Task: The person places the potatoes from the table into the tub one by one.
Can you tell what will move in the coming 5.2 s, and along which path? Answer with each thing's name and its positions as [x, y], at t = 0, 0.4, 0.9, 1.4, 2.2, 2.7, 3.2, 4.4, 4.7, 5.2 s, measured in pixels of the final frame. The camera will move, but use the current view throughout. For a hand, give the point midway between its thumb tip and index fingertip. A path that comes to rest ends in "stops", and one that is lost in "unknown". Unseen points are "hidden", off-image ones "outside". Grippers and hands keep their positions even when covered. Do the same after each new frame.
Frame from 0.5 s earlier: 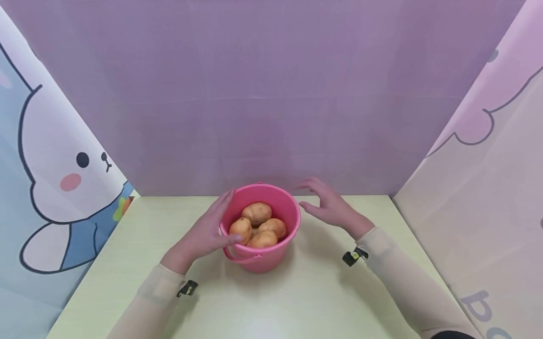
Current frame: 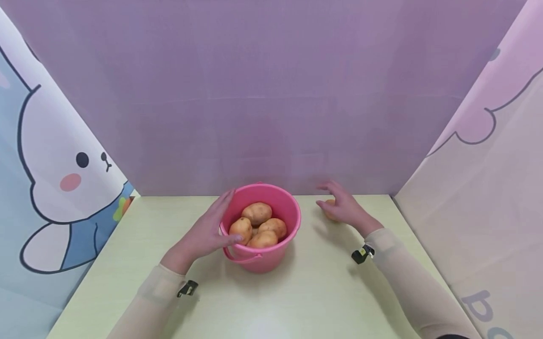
yellow-brown potato: [331, 210] [331, 210] [331, 210] [332, 209] [333, 207] [333, 207] [333, 204] [318, 193] [313, 191] [302, 190]
right hand: [315, 196] [320, 198] [324, 202] [324, 205] [325, 207] [325, 206] [325, 203] [308, 194] [302, 192] [291, 192]

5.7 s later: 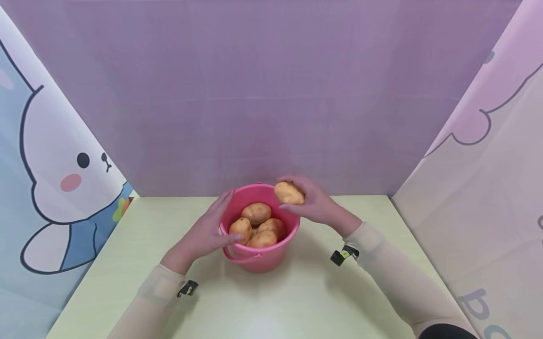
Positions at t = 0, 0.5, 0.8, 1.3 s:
yellow-brown potato: [289, 194] [279, 198] [278, 200] hidden
right hand: [276, 197] [266, 202] [265, 204] unknown

